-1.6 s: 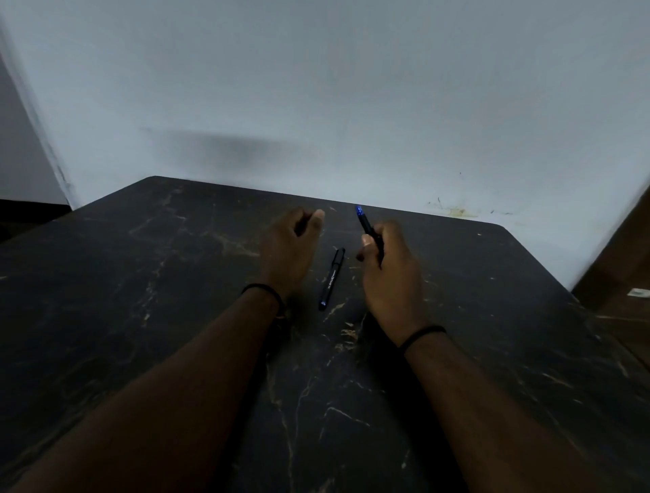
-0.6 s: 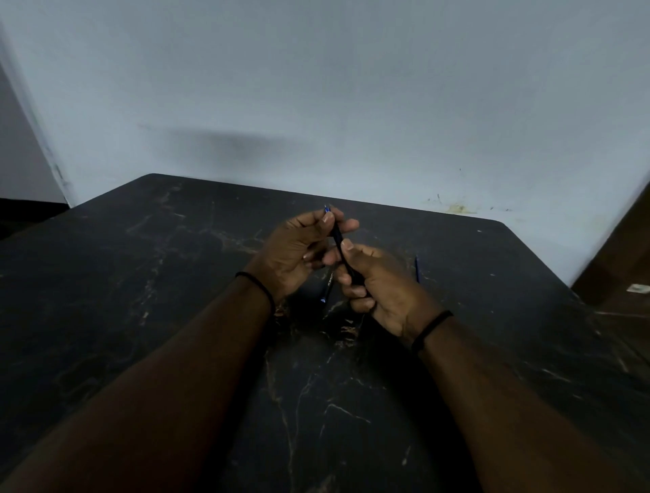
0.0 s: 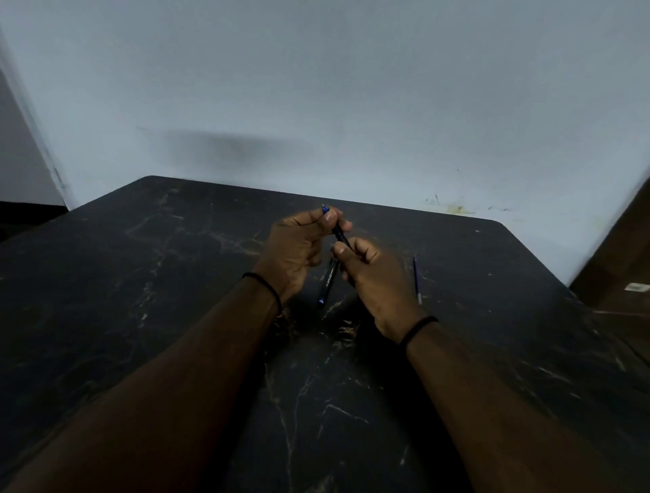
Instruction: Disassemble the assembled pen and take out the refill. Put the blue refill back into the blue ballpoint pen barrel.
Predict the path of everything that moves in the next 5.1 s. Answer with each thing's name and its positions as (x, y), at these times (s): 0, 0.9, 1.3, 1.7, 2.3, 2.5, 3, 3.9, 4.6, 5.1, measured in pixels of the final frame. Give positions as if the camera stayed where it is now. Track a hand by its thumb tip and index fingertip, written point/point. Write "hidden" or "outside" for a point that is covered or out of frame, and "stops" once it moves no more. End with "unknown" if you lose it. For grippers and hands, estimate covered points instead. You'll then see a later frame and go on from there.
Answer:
black pen barrel: (348, 247) (345, 250) (348, 251) (349, 248) (354, 253) (353, 247) (357, 251) (370, 252) (371, 251) (376, 245)
black pen grip section with blue tip: (332, 221) (326, 222) (329, 223) (331, 224) (330, 225) (333, 224) (334, 225) (300, 211) hidden hidden
blue pen refill: hidden hidden hidden hidden hidden hidden hidden (351, 231) (359, 235) (410, 226)
left hand: (332, 215)/(341, 218) (324, 214)/(335, 216) (327, 215)/(338, 217) (328, 217)/(340, 219) (327, 217)/(339, 219) (331, 216)/(343, 219) (332, 218)/(342, 224) (293, 194)/(295, 215) (313, 250)/(287, 252) (360, 247)/(359, 237)
right hand: (340, 243)/(333, 260) (337, 247)/(338, 251) (337, 248)/(340, 254) (346, 243)/(341, 260) (339, 247)/(341, 255) (340, 239)/(342, 245) (342, 241)/(344, 243) (356, 238)/(359, 244) (358, 239)/(360, 240) (390, 222)/(394, 223)

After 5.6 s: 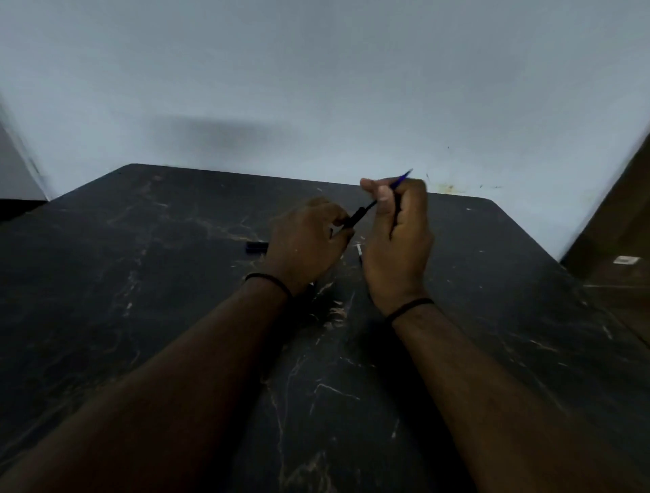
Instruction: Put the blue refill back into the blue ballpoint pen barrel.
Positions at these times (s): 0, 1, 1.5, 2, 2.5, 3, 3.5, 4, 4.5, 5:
black pen barrel: (351, 221) (331, 211) (330, 211) (331, 210) (331, 211) (331, 211) (329, 210) (322, 205) (315, 202) (337, 212)
blue pen refill: (387, 192) (401, 234) (389, 251) (389, 251) (390, 243) hidden hidden hidden hidden hidden
blue pen refill with white end: (361, 254) (361, 254) (361, 254) (361, 254) (361, 254) (361, 254) (343, 257) (353, 213) (341, 191) (391, 178)
left hand: (349, 229)/(345, 223) (334, 219)/(327, 223) (331, 218)/(324, 222) (333, 218)/(325, 222) (334, 219)/(324, 226) (334, 220)/(325, 227) (331, 219)/(320, 226) (324, 215)/(318, 222) (316, 214)/(311, 219) (333, 218)/(332, 212)
right hand: (386, 188)/(378, 194) (403, 233)/(407, 239) (420, 228)/(417, 239) (389, 243)/(411, 249) (399, 242)/(406, 258) (396, 232)/(405, 245) (351, 257)/(367, 257) (357, 224)/(367, 216) (363, 202)/(362, 195) (389, 190)/(382, 190)

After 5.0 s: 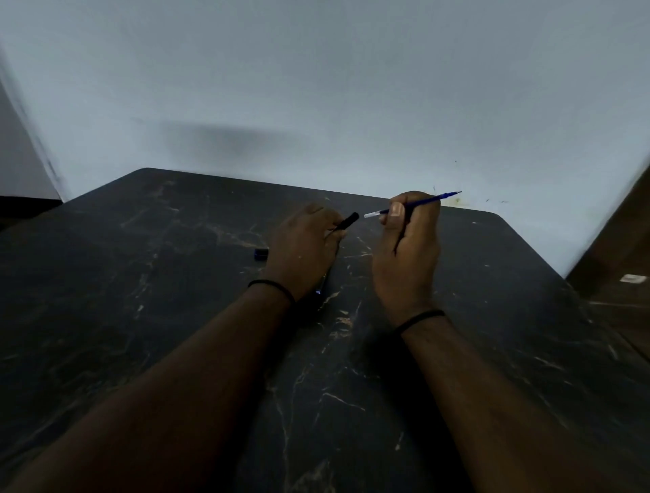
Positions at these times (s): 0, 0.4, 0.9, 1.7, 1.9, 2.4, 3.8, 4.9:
black pen barrel: (345, 223) (354, 228) (370, 228) (366, 239) (366, 239) (365, 240) (360, 246) (358, 242)
black pen grip section with blue tip: hidden hidden hidden (318, 270) (312, 266) hidden (326, 216) (335, 221)
blue pen refill with white end: (411, 204) (386, 208) (397, 200) (388, 200) (389, 199) (387, 201) (339, 231) hidden
left hand: (342, 228)/(340, 222) (353, 230)/(351, 224) (345, 216)/(340, 222) (332, 248)/(291, 255) (315, 247)/(291, 252) (313, 230)/(294, 246) (322, 210)/(327, 222) (332, 217)/(334, 226)
right hand: (399, 204)/(392, 203) (373, 214)/(373, 218) (379, 209)/(377, 217) (372, 214)/(374, 227) (373, 215)/(374, 227) (370, 216)/(373, 229) (346, 237)/(345, 246) (355, 232)/(358, 253)

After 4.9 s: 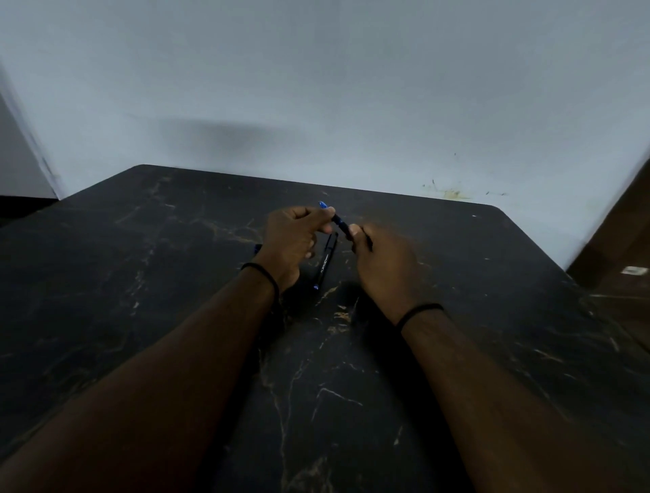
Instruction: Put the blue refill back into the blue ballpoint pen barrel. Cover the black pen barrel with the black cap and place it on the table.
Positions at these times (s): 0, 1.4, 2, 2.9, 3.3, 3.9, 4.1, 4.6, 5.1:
black pen barrel: (355, 236) (356, 238) (350, 241) (347, 239) (352, 236) (357, 244) (351, 247) (330, 257) (329, 261)
black pen grip section with blue tip: (332, 215) (327, 217) (325, 217) (324, 215) (340, 210) (345, 222) (340, 224) (314, 237) (313, 241)
black pen cap: (257, 249) hidden hidden hidden hidden (284, 249) (288, 241) (300, 216) (302, 216)
left hand: (329, 211)/(331, 220) (329, 211)/(326, 227) (327, 212)/(334, 218) (324, 206)/(331, 217) (304, 193)/(312, 214) (282, 235)/(251, 236) (289, 243)/(272, 244) (296, 211)/(302, 222) (298, 211)/(305, 221)
right hand: (353, 226)/(356, 247) (351, 228)/(352, 250) (335, 234)/(336, 245) (332, 235)/(331, 253) (344, 226)/(356, 250) (347, 232)/(351, 251) (342, 236)/(348, 254) (321, 251)/(330, 264) (320, 253)/(330, 265)

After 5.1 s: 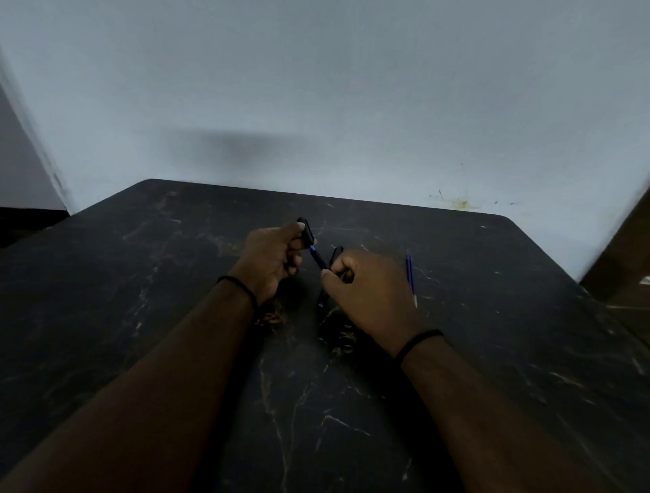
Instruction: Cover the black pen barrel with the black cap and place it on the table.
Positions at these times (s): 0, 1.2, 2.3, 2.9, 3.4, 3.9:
black pen barrel: (334, 278) (345, 270) (355, 271) hidden hidden hidden
black pen cap: (306, 232) (318, 250) (356, 255) (347, 258) stops
left hand: (302, 227)/(310, 237) (305, 217)/(310, 251) (313, 231)/(302, 257) (319, 239)/(303, 266) stops
right hand: (325, 270)/(334, 282) (327, 263)/(339, 272) (354, 264)/(371, 284) (342, 257)/(355, 266) (344, 256)/(353, 268) (354, 247)/(359, 266)

